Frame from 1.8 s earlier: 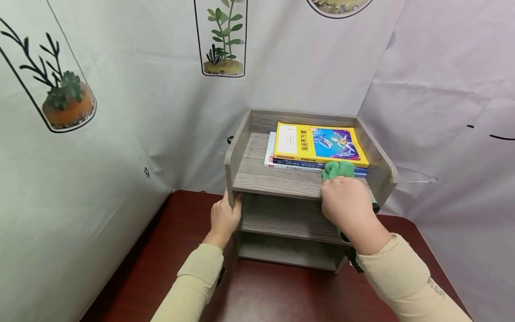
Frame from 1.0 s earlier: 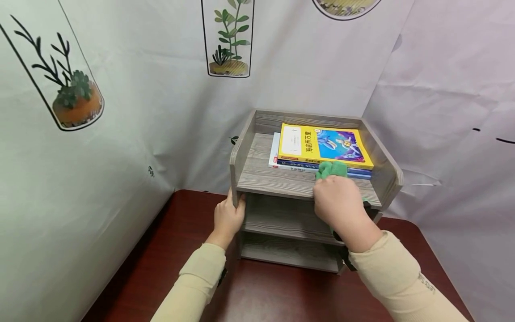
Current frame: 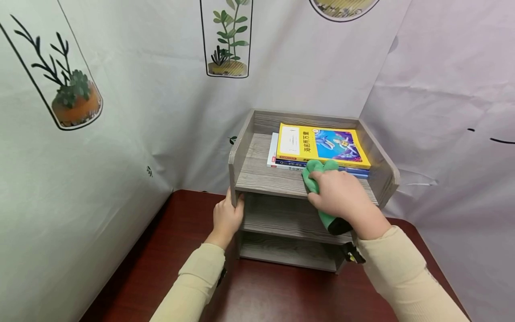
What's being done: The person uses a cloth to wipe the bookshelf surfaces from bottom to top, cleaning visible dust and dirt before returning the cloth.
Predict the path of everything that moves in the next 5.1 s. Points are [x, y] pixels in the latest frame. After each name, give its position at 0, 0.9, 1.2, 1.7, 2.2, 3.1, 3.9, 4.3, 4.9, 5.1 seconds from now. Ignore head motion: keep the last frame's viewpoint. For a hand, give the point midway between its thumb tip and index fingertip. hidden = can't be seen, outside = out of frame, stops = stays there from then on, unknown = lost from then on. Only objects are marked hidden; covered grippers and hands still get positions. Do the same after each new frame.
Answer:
green cloth with black trim: [320, 188] [306, 190] [303, 189] [295, 189] [288, 187] [261, 183] [250, 166] [252, 172] [246, 171] [246, 169]
right hand: [309, 188] [292, 181] [289, 181] [281, 181] [273, 180] [248, 176] [239, 157] [250, 180] [244, 181] [243, 177]

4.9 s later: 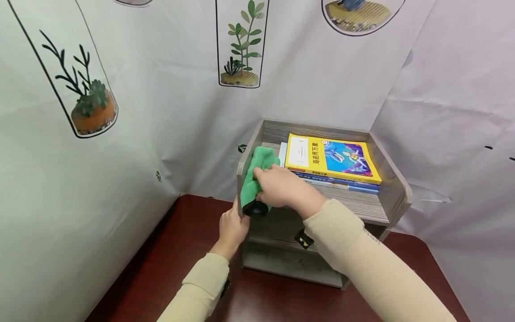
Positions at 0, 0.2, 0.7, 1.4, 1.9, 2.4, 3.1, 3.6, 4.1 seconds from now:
green cloth with black trim: [255, 181] [255, 179] [259, 167] [263, 152] [263, 149] [262, 152] [252, 182] [251, 188] [277, 114]
right hand: [253, 191] [251, 187] [257, 171] [261, 148] [264, 143] [262, 144] [249, 176] [245, 191] [278, 130]

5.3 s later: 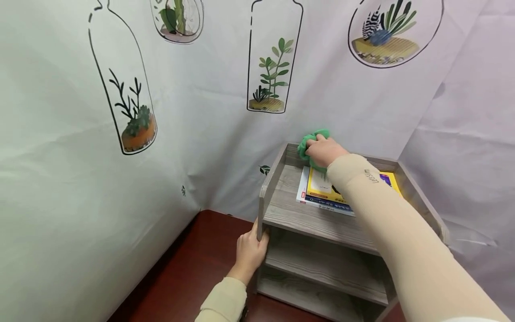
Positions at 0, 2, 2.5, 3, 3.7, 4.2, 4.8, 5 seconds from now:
green cloth with black trim: [310, 146] [405, 156] hidden hidden [413, 224] [406, 226] [394, 239] [438, 225]
right hand: [306, 155] [378, 173] unknown

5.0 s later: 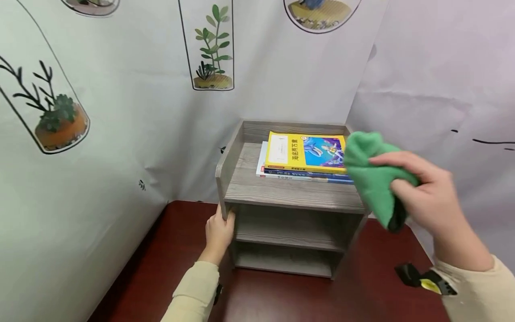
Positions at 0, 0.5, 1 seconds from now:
green cloth with black trim: [377, 177] [404, 184] [376, 232]
right hand: [384, 172] [417, 181] [380, 216]

